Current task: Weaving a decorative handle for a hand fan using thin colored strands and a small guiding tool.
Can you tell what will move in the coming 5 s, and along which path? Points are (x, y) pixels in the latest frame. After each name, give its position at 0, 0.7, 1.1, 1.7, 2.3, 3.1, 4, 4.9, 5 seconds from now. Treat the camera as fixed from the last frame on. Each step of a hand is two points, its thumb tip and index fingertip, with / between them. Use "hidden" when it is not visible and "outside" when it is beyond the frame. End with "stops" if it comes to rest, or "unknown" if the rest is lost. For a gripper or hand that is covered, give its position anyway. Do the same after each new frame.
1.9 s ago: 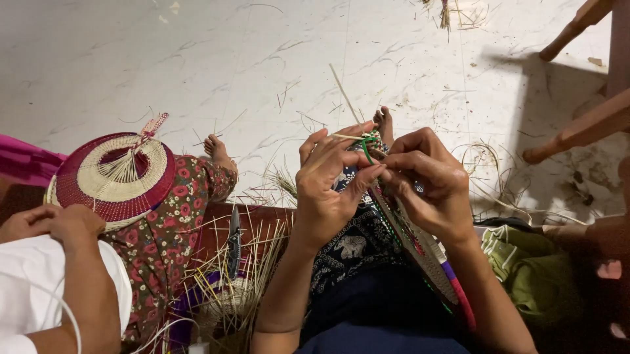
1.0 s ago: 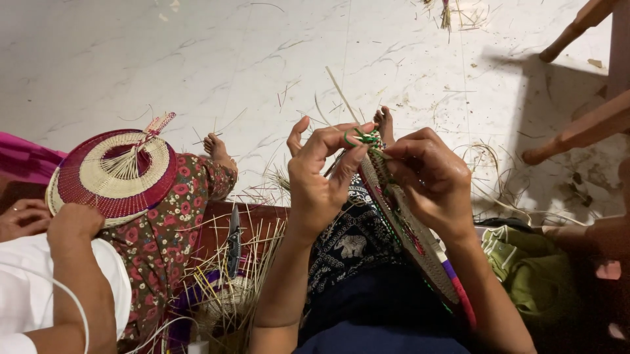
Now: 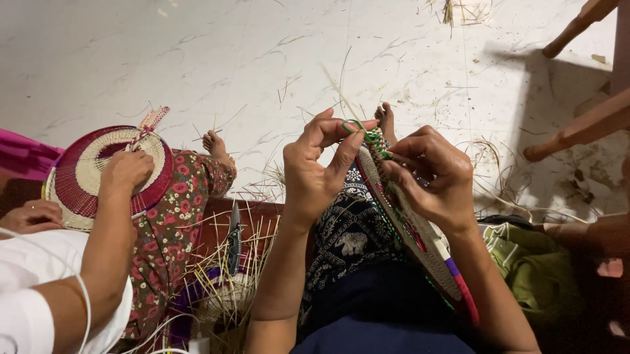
round woven fan with green braided handle: (411, 228) (412, 228) (416, 227) (419, 225) (424, 223) (425, 224) (423, 224) (428, 225) (428, 224)
small thin guiding stick: (393, 155) (393, 156) (395, 152) hidden hidden (406, 144) stops
left hand: (361, 137)/(358, 136) (368, 143)/(363, 138) (381, 145)/(374, 142) (387, 137)/(378, 133) (398, 144)/(395, 133) (394, 142)/(392, 130) (391, 137)/(384, 129) (396, 135)/(391, 128) (396, 136)/(391, 129)
right hand: (382, 163)/(390, 156) (381, 162)/(389, 158) (388, 152)/(393, 152) (399, 188)/(399, 189) (434, 178)/(416, 161) (417, 165)/(407, 145) (411, 156)/(408, 150) (422, 163)/(411, 146) (419, 162)/(409, 146)

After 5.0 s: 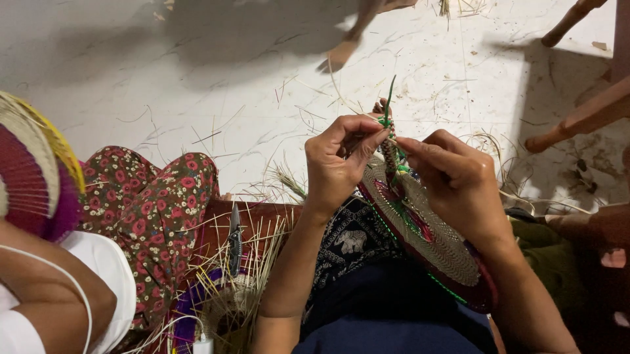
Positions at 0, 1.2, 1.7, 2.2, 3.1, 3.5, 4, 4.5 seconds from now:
round woven fan with green braided handle: (421, 220) (411, 227) stops
small thin guiding stick: (397, 141) (377, 146) (376, 148) (373, 150) (376, 154) (381, 156) (382, 159) (384, 160)
left hand: (386, 134)/(380, 127) (377, 152)/(368, 158) (379, 182)/(368, 178) (381, 175)/(374, 171) (351, 146)/(348, 146) (352, 144)/(348, 141) (353, 150)/(350, 146) (357, 147)/(352, 146)
right hand: (410, 159)/(399, 143) (380, 158)/(378, 152) (379, 159)/(375, 147) (374, 157)/(372, 149) (378, 156)/(374, 152) (369, 170)/(375, 160) stops

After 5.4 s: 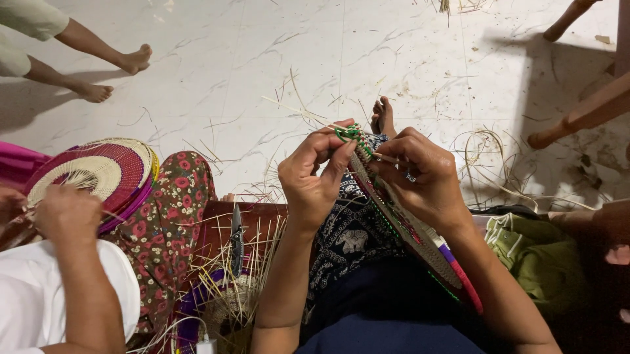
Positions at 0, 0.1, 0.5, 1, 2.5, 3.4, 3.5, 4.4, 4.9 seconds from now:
left hand: (355, 142)/(350, 141) (354, 143)/(351, 141) (356, 146)/(353, 142) (358, 148)/(357, 147) (363, 150)/(359, 146) (375, 149)/(370, 139) (367, 149)/(361, 139) (375, 150)/(363, 143) (365, 153)/(357, 147)
right hand: (371, 163)/(376, 158) (372, 163)/(376, 158) (372, 164)/(375, 157) (372, 165)/(374, 159) (366, 164)/(376, 158) (404, 190)/(384, 170) (417, 168)/(390, 152) (388, 166)/(382, 155) (380, 166)/(379, 161)

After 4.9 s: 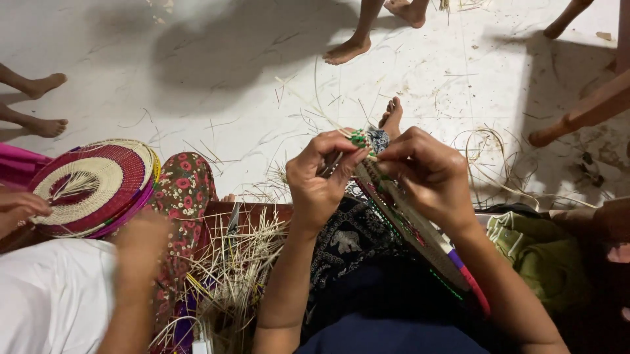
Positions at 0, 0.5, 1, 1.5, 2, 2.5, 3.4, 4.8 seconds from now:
round woven fan with green braided handle: (416, 231) (410, 229) (409, 231) stops
left hand: (364, 154)/(357, 148) (369, 187)/(361, 188) (357, 170)/(360, 169) (390, 239)/(387, 238) (355, 175)/(356, 174) (345, 183)/(343, 180) (363, 189)/(361, 185) (347, 161)/(341, 159)
right hand: (379, 167)/(379, 162) (373, 168)/(373, 160) (365, 170)/(364, 165) (363, 167)/(363, 163) (359, 171)/(358, 166) (357, 172)/(355, 167) (358, 169)/(357, 164) (358, 176)/(360, 168)

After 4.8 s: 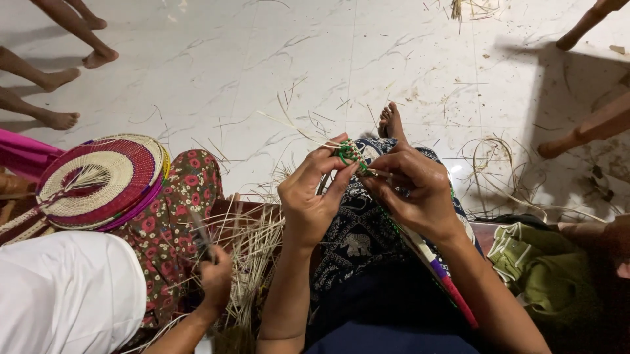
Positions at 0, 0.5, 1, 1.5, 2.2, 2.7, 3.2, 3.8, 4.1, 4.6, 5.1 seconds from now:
round woven fan with green braided handle: (411, 238) (411, 239) (410, 237) (411, 236) (410, 232) (418, 237) (423, 236) (421, 232) (419, 232) stops
small thin guiding stick: (377, 172) (379, 174) (379, 172) (377, 171) (381, 165) (384, 161) (390, 159) (385, 159) (379, 158) stops
left hand: (354, 165)/(349, 163) (349, 159)/(349, 160) (352, 161)/(352, 162) (350, 160)/(347, 158) (353, 161)/(349, 166) (367, 162)/(361, 162) (377, 162)/(372, 159) (373, 155)/(366, 157) (366, 153)/(362, 155) (362, 155)/(359, 156) (362, 156)/(358, 157)
right hand: (365, 181)/(367, 173) (366, 181)/(368, 174) (367, 179)/(370, 173) (369, 179)/(372, 172) (402, 163)/(389, 142) (394, 175)/(386, 164) (406, 173)/(389, 163) (388, 168)/(386, 163) (387, 173)/(387, 166) (379, 169)/(380, 165) (385, 162)/(382, 161)

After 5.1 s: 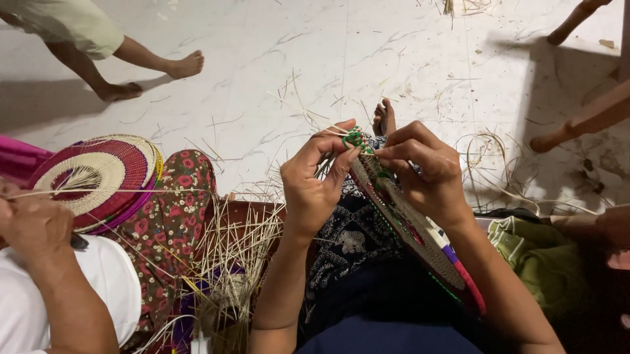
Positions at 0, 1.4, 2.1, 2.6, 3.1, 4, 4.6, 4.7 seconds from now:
round woven fan with green braided handle: (411, 228) (417, 225) (422, 215) (409, 216) (426, 220) (408, 222) stops
small thin guiding stick: (375, 154) hidden hidden hidden hidden (409, 177) (391, 153) (391, 153)
left hand: (357, 151)/(354, 152) (375, 158)/(360, 157) (391, 141)/(372, 105) (389, 141)/(376, 111) (391, 152)/(375, 121) (367, 155)/(382, 128) (373, 166)/(379, 141) (372, 168)/(379, 140)
right hand: (381, 157)/(378, 157) (391, 182)/(394, 184) unknown

